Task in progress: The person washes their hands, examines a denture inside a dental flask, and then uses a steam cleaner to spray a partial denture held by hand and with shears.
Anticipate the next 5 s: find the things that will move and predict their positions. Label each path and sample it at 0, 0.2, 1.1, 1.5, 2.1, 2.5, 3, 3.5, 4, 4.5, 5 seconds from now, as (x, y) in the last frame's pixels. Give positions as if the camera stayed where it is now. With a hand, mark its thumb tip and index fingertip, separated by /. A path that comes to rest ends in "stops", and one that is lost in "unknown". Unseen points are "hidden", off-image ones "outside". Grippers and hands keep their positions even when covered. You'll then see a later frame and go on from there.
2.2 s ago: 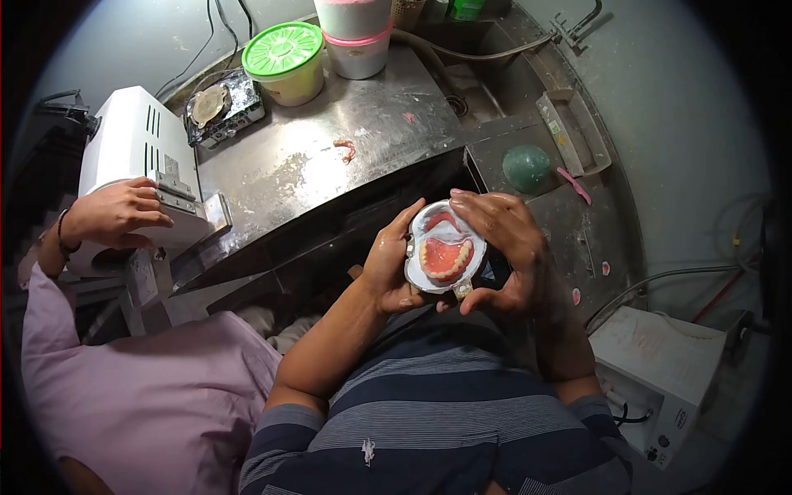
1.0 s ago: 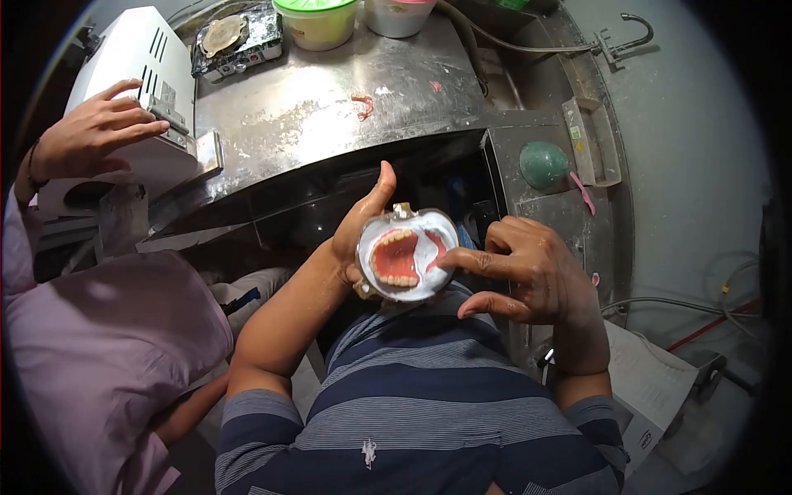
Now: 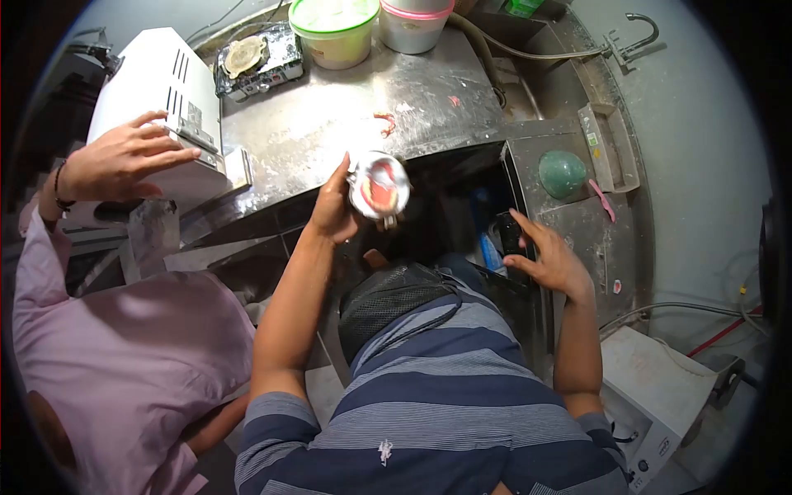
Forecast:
metal dental flask with denture: (380, 188) (332, 147) (311, 133) (322, 135) (322, 135) (322, 135) (322, 135) (322, 135) hidden hidden hidden
pink partial denture: (389, 123) (389, 123) (389, 123) (389, 123) (389, 123) (389, 123) (389, 123) (388, 125) (402, 143) (611, 387) outside
white steam cleaner handpiece: hidden hidden hidden hidden hidden hidden (610, 418) (603, 414) (604, 414) (590, 453) (551, 462)
left hand: (343, 154)/(390, 163) (306, 135)/(334, 131) (294, 112)/(300, 132) (317, 122)/(296, 126) (449, 208)/(442, 197) (443, 228)/(434, 218) (390, 129)/(360, 138) (389, 124)/(378, 123) (403, 141)/(394, 141) (614, 375)/(611, 366) outside
right hand: (506, 270)/(514, 209) (519, 290)/(529, 258) (520, 327)/(529, 318) (512, 355)/(520, 346) (505, 404)/(512, 396) (502, 412)/(509, 403) (584, 436)/(588, 433) (596, 410)/(598, 411) (600, 410)/(601, 410) (589, 453)/(590, 448) (549, 464)/(552, 456)

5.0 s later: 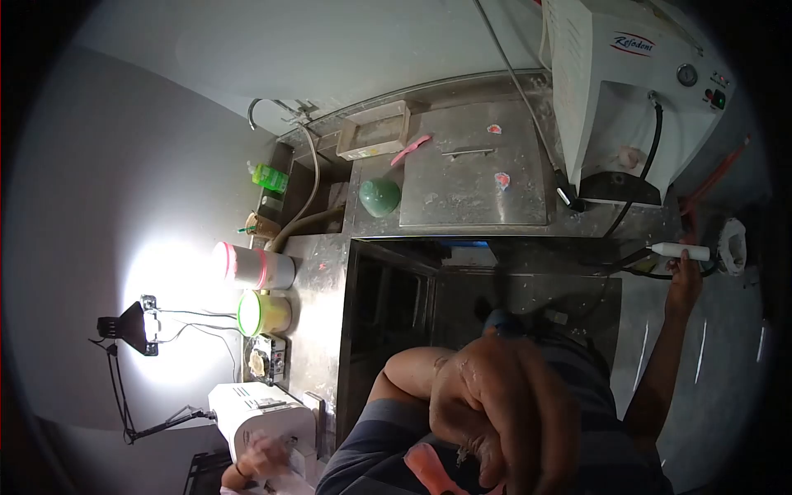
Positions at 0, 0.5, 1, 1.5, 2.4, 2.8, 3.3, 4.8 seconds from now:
pink partial denture: (433, 473) (522, 276) (536, 215) (561, 231) (550, 239) (546, 249) (561, 251) (573, 249)
white steam cleaner handpiece: (679, 251) (671, 253) (675, 261) (639, 277) (631, 294) (631, 296) (639, 302) (633, 290)
left hand: (475, 476)/outside (490, 400)/(530, 406) (537, 225)/(543, 224) (560, 238)/(564, 247) (551, 250)/(555, 251) (546, 258)/(544, 253) (557, 266)/(557, 261) (566, 268)/(555, 263)
right hand: (686, 252)/(681, 242) (672, 255)/(667, 245) (667, 263)/(677, 244) (627, 284)/(641, 261) (616, 297)/(635, 277) (616, 300)/(637, 281) (624, 303)/(642, 283) (616, 293)/(633, 270)

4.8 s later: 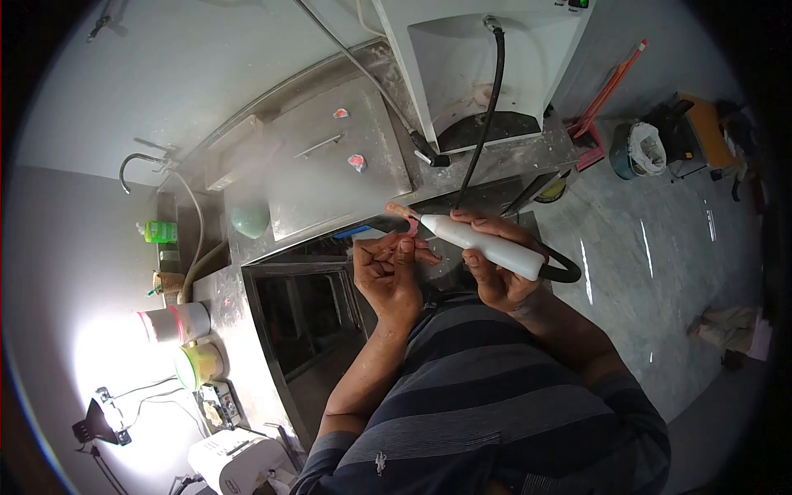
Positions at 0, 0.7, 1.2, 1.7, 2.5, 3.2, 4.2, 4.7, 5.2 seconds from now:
pink partial denture: (408, 218) (414, 216) (421, 217) (421, 217) (430, 226) (424, 231) (274, 391) (261, 408) (257, 413)
white steam cleaner handpiece: (483, 245) (490, 247) (493, 247) (494, 247) (497, 245) (488, 248) (275, 401) (251, 421) (243, 431)
left hand: (407, 241)/(395, 239) (402, 237)/(406, 233) (410, 241)/(407, 233) (418, 242)/(408, 238) (429, 249)/(415, 243) (422, 253)/(409, 249) (275, 408)/(271, 401) (266, 422)/(260, 418) (263, 427)/(257, 423)
right hand: (465, 254)/(477, 222) (472, 255)/(488, 223) (474, 255)/(489, 224) (479, 256)/(492, 223) (481, 255)/(494, 222) (473, 257)/(483, 224) (275, 423)/(274, 387) (247, 431)/(245, 404) (246, 439)/(236, 419)

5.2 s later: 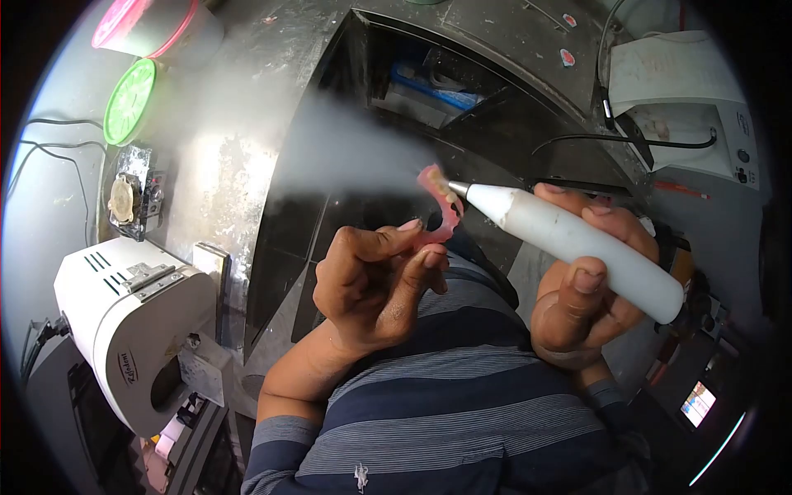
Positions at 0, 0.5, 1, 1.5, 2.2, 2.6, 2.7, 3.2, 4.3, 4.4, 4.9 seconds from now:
pink partial denture: (447, 208) (433, 214) (437, 206) (425, 188) (430, 198) (444, 218) (446, 221) (438, 212) (414, 176) (417, 173) (414, 183)
white steam cleaner handpiece: (572, 246) (552, 244) (556, 232) (561, 235) (572, 220) (598, 203) (601, 204) (601, 217) (583, 239) (578, 239) (549, 235)
left hand: (426, 249)/(409, 231) (414, 254)/(397, 234) (422, 245)/(402, 231) (392, 216)/(385, 197) (398, 234)/(387, 211) (410, 259)/(393, 231) (411, 261)/(393, 233) (397, 243)/(392, 215) (374, 195)/(418, 215) (377, 193)/(418, 217) (370, 204)/(410, 232)
right hand: (564, 275)/(604, 205) (534, 261)/(587, 205) (540, 249)/(589, 195) (552, 260)/(593, 203) (580, 235)/(601, 185) (615, 208)/(616, 177) (619, 207)/(618, 176) (638, 238)/(620, 181) (612, 260)/(596, 203) (605, 261)/(591, 205) (570, 253)/(564, 199)

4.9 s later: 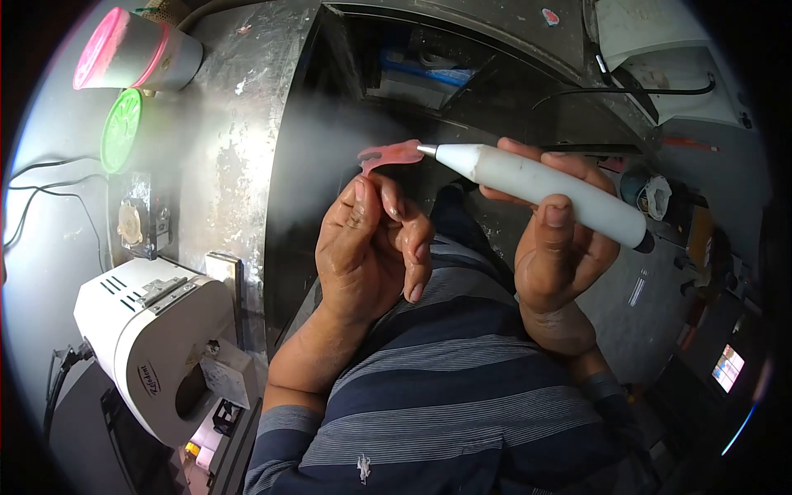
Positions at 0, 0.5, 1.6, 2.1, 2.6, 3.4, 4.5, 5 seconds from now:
pink partial denture: (389, 155) (384, 160) (396, 143) (409, 150) (407, 147) (381, 128) (366, 114) (374, 121)
white steam cleaner handpiece: (541, 187) (532, 194) (540, 165) (542, 171) (538, 173) (518, 148) (535, 127) (536, 136)
left hand: (347, 183)/(391, 206) (344, 188)/(389, 212) (387, 173)/(432, 183) (423, 178)/(445, 184) (417, 172)/(441, 184) (353, 151)/(411, 179) (364, 145)/(406, 161) (353, 147)/(394, 150)
right hand: (567, 204)/(552, 145) (539, 208)/(546, 158) (531, 175)/(544, 133) (532, 182)/(554, 145) (532, 184)/(545, 150) (505, 154)/(519, 121) (534, 125)/(534, 100) (534, 136)/(536, 109)

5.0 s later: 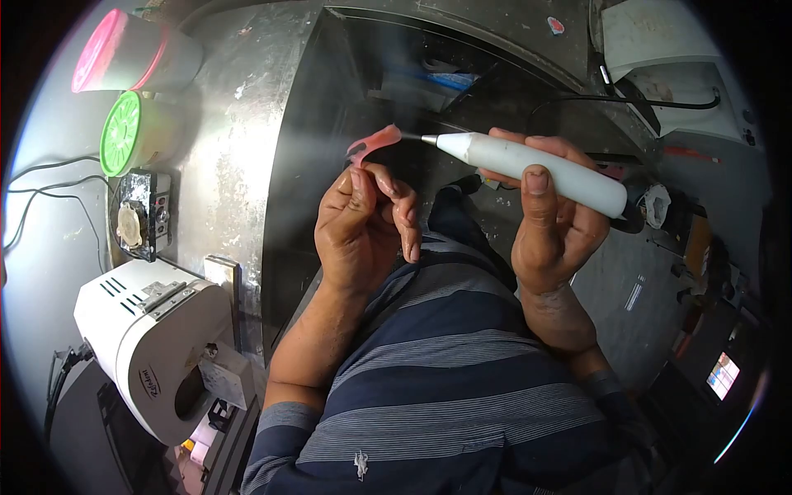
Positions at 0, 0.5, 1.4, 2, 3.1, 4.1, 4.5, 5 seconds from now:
pink partial denture: (370, 144) (369, 145) (372, 150) (409, 143) (403, 148) (419, 154) stops
white steam cleaner handpiece: (532, 168) (585, 162) (579, 167) (543, 175) (522, 175) (549, 192) (549, 189) (576, 183)
left hand: (349, 170)/(390, 172) (394, 168)/(405, 165) (378, 164)/(379, 153) (412, 185)/(414, 162) (430, 186)/(420, 165) (416, 187)/(417, 177) (413, 189)/(417, 174) (406, 176)/(405, 150)
right hand: (529, 169)/(534, 139) (606, 166)/(589, 133) (597, 168)/(582, 140) (559, 186)/(550, 145) (510, 184)/(534, 149) (532, 195)/(552, 168) (542, 193)/(551, 166) (572, 178)/(579, 155)

